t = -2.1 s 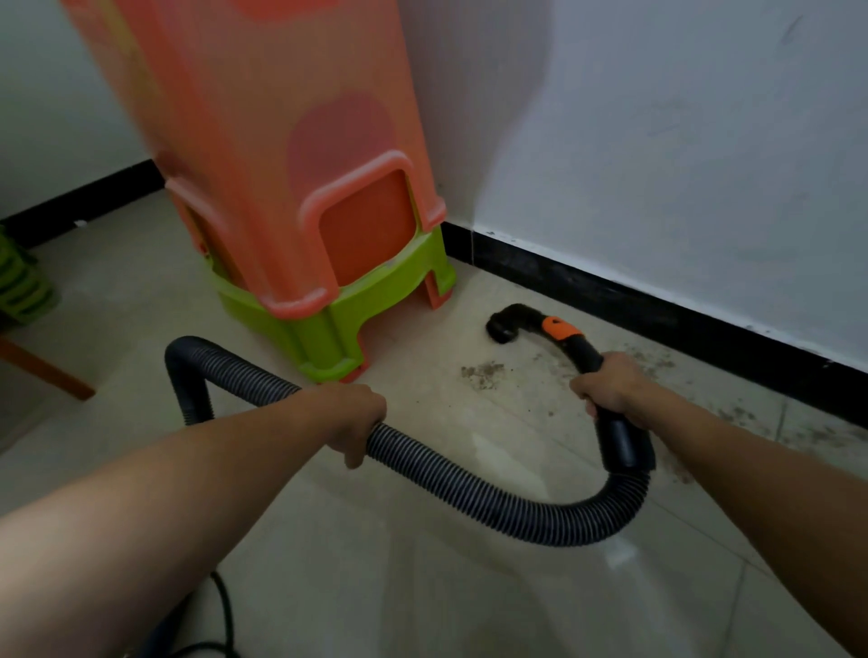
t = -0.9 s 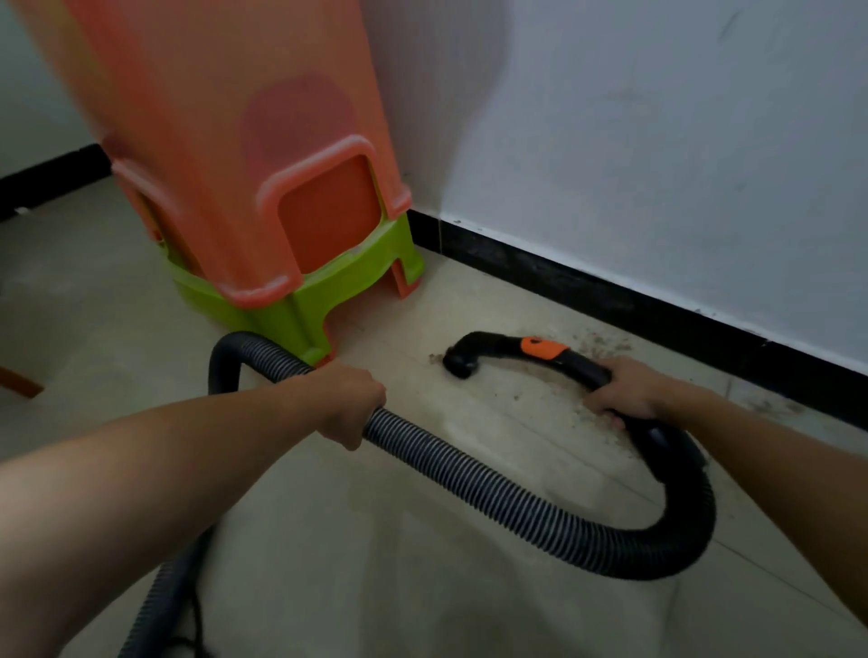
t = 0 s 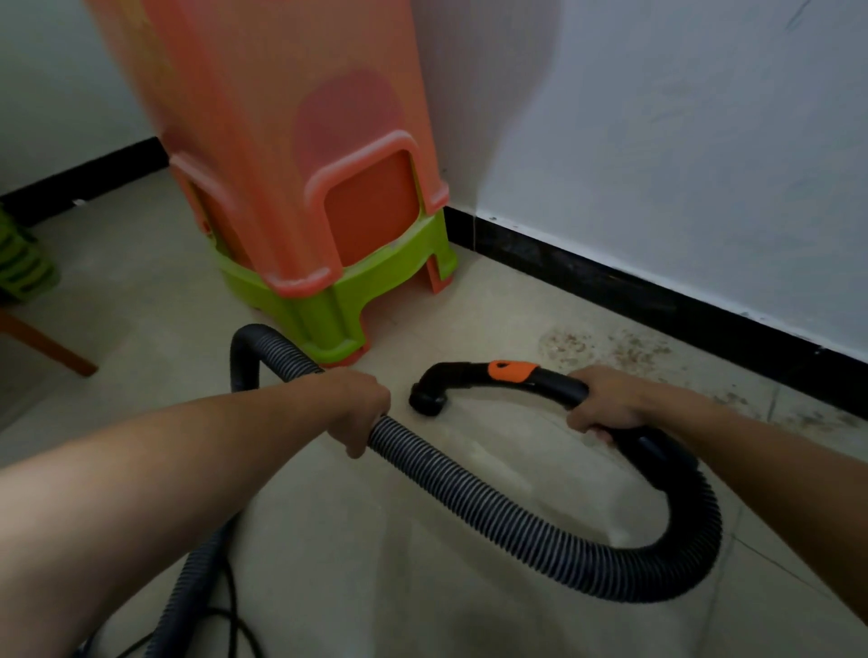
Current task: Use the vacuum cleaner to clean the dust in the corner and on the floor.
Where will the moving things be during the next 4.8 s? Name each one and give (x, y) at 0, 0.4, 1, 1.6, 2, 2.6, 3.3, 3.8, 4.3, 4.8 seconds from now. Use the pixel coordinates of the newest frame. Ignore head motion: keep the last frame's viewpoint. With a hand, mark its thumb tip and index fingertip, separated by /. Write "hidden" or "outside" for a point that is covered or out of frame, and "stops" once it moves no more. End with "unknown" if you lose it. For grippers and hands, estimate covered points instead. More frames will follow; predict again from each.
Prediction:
black vacuum hose with orange-trimmed handle and nozzle: (513, 372) (562, 329) (623, 337) (595, 357) (618, 313) (704, 351) (731, 362) (794, 405) (710, 408) (683, 383)
left hand: (355, 450)/(369, 424) (341, 432)/(356, 410) (408, 424)/(422, 404) (418, 425)/(432, 406) (392, 434)/(406, 415) (506, 443)/(522, 421) (464, 424)/(486, 409) (476, 424)/(495, 407) (474, 420)/(491, 406) (488, 443)/(500, 434)
right hand: (578, 424)/(574, 410) (589, 388)/(599, 372) (676, 406)/(673, 393) (669, 416)/(666, 410) (646, 364)/(654, 347) (749, 420)/(761, 401) (749, 440)/(769, 426) (792, 486)/(812, 467) (741, 492)/(748, 469) (698, 463)/(710, 446)

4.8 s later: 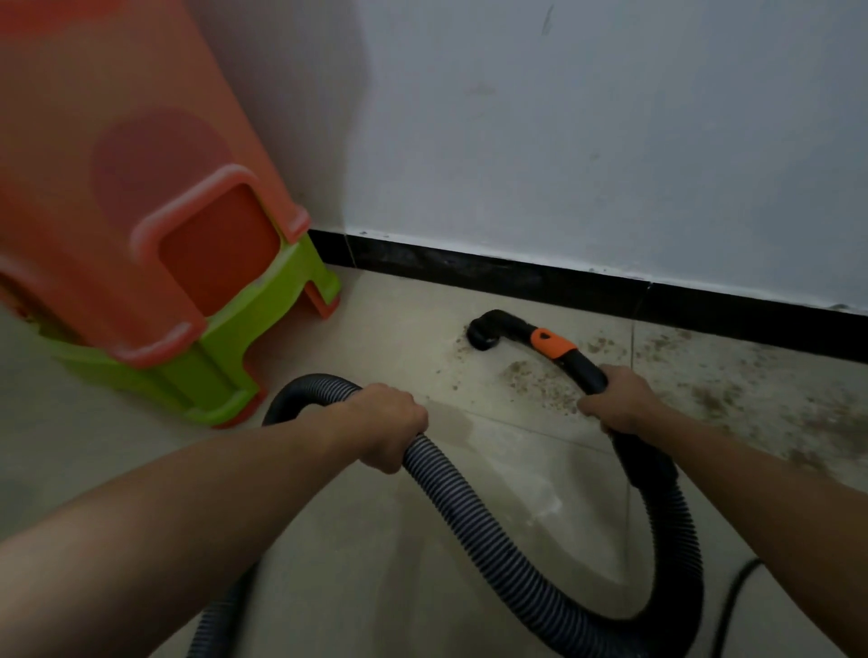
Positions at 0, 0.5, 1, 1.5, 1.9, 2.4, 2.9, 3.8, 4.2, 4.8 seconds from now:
black vacuum hose with orange-trimmed handle and nozzle: (551, 343) (533, 327) (554, 357) (507, 390) (581, 342) (518, 322) (604, 354) (578, 400) (707, 421) (749, 413)
left hand: (399, 453)/(408, 440) (375, 455)/(385, 440) (368, 490)/(384, 463) (336, 493)/(355, 465) (329, 464)/(345, 435) (320, 471)/(340, 442) (389, 476)/(401, 448) (386, 483)/(401, 454) (423, 480)/(443, 456) (436, 460)/(458, 440)
right hand: (584, 408)/(589, 390) (557, 390)/(565, 372) (602, 423)/(602, 406) (556, 454)/(556, 431) (593, 407)/(612, 395) (536, 374)/(552, 364) (652, 416)/(653, 404) (652, 458)/(646, 444) (814, 492)/(802, 476) (825, 490)/(823, 479)

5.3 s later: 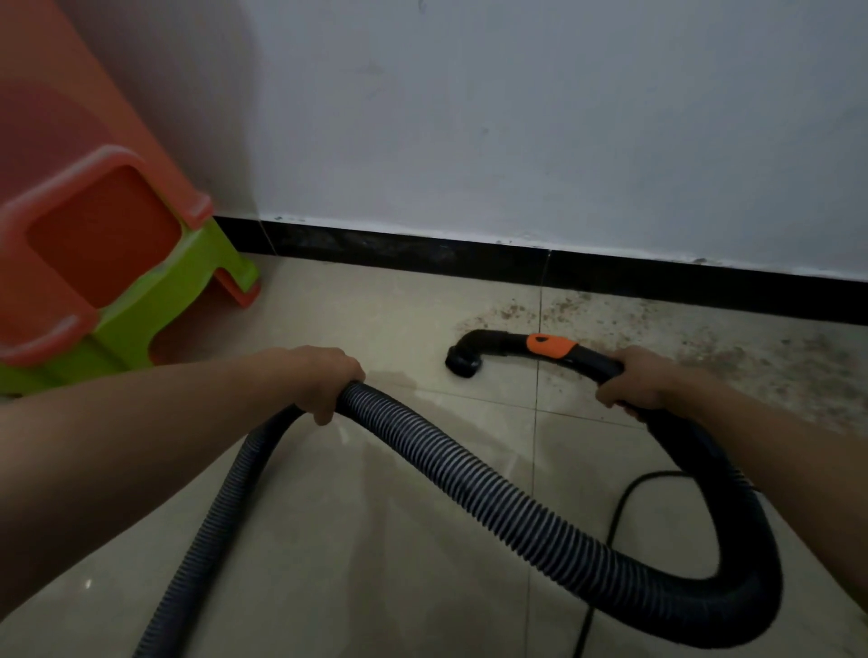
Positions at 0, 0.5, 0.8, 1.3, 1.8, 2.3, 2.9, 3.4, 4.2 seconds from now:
black vacuum hose with orange-trimmed handle and nozzle: (551, 347) (560, 346) (572, 330) (521, 328) (527, 326) (543, 302) (591, 301) (627, 317) (597, 326)
left hand: (323, 418)/(344, 401) (332, 435)/(353, 417) (327, 425)/(349, 409) (298, 427)/(326, 408) (335, 425)/(359, 407) (345, 413)/(365, 404) (356, 415)/(377, 402) (369, 387)/(389, 377) (380, 406)/(401, 393)
right hand: (607, 402)/(605, 388) (625, 403)/(621, 392) (614, 392)/(620, 379) (557, 391)/(560, 373) (576, 373)/(577, 356) (590, 339)/(592, 329) (641, 346)/(647, 335) (639, 385)/(653, 373) (625, 385)/(634, 367)

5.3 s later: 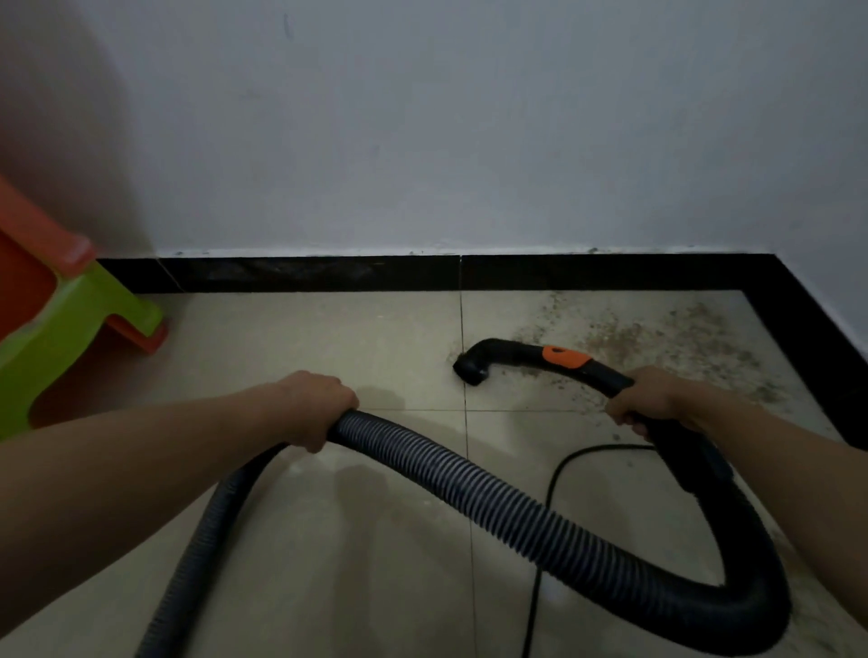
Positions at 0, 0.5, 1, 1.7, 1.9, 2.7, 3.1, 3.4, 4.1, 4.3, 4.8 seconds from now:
black vacuum hose with orange-trimmed handle and nozzle: (566, 358) (512, 351) (588, 364) (567, 399) (582, 378) (643, 389) (603, 368) (598, 351) (647, 323) (639, 316) (623, 314)
left hand: (320, 436)/(342, 424) (297, 432)/(317, 422) (332, 449)/(358, 437) (348, 458)/(377, 445) (342, 450)/(368, 437) (375, 421)/(399, 413) (349, 414)/(372, 405) (337, 407)/(358, 397) (352, 391)/(373, 380) (341, 388)/(360, 379) (347, 395)/(365, 387)
right hand: (621, 423)/(626, 416) (561, 407)/(563, 393) (642, 429)/(643, 412) (629, 464)/(623, 446) (625, 442)/(629, 428) (672, 464)/(686, 450) (632, 436)/(643, 424) (618, 412)/(631, 402) (641, 386)/(659, 383) (626, 381)/(646, 376) (625, 376)/(643, 372)

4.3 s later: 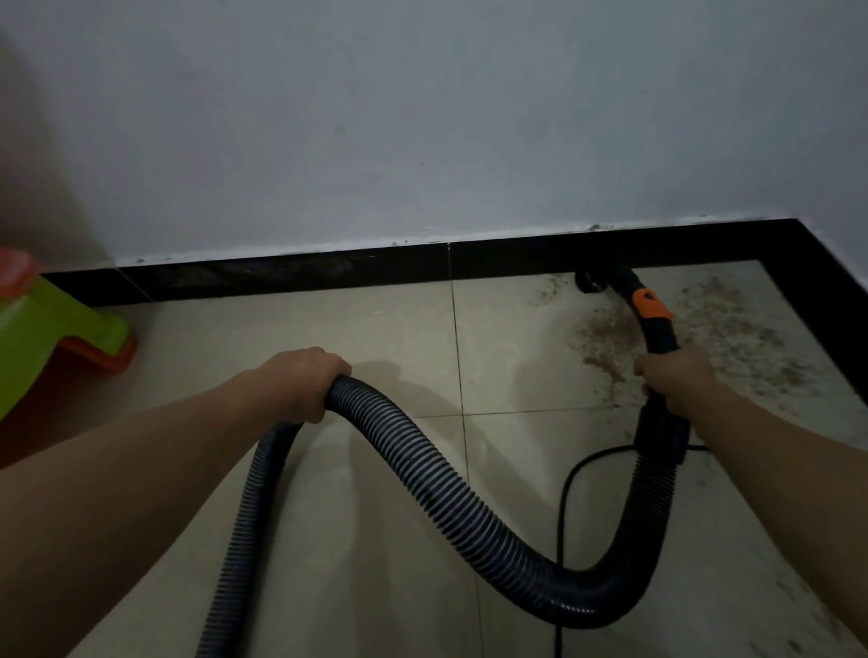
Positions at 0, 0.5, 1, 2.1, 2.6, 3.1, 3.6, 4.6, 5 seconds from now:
black vacuum hose with orange-trimmed handle and nozzle: (651, 305) (632, 304) (598, 322) (720, 290) (559, 273) (702, 320) (723, 364) (692, 302) (585, 313)
left hand: (319, 407)/(341, 395) (327, 415)/(346, 404) (345, 419)/(369, 404) (358, 401)/(380, 385) (312, 410)/(331, 395) (370, 410)/(393, 398) (424, 420)/(448, 407) (343, 393)/(363, 380) (335, 401)/(353, 389)
right hand: (637, 373)/(658, 366) (636, 369)/(656, 362) (611, 381)/(630, 377) (690, 356)/(710, 361) (558, 342)/(572, 333) (707, 384)/(730, 378) (744, 434)/(763, 432) (664, 363)/(681, 362) (571, 372)/(586, 371)

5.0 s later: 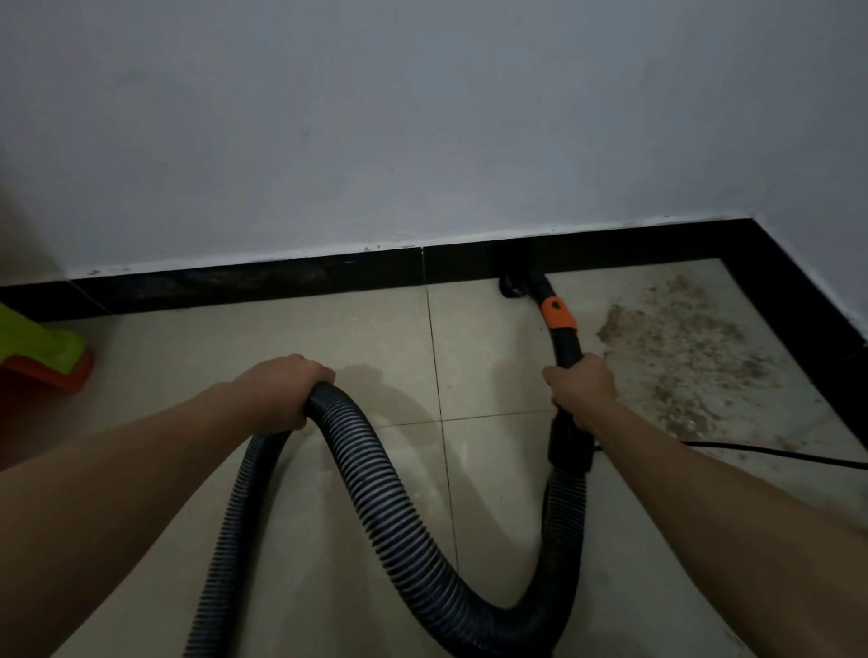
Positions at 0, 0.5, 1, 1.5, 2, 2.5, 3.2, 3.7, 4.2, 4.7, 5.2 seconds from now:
black vacuum hose with orange-trimmed handle and nozzle: (557, 315) (591, 308) (643, 375) (717, 508) (743, 584) (750, 486) (718, 389) (695, 354) (682, 393) (739, 491) (694, 498)
left hand: (309, 413)/(327, 400) (335, 419)/(358, 409) (397, 443)/(419, 437) (397, 487)/(419, 478) (462, 505)/(484, 496) (430, 485)/(452, 474) (422, 453)/(442, 439) (416, 444)/(436, 429) (440, 444)/(459, 432) (454, 484)/(474, 472) (408, 493)/(428, 481)
right hand: (547, 372)/(561, 371) (618, 368)/(634, 356) (673, 447)/(692, 443) (709, 599)/(721, 609) outside (723, 558)/(740, 568) (685, 438)/(703, 448) (674, 407)/(697, 414) (673, 457)/(691, 460) (740, 579)/(771, 595) (714, 605)/(739, 615)

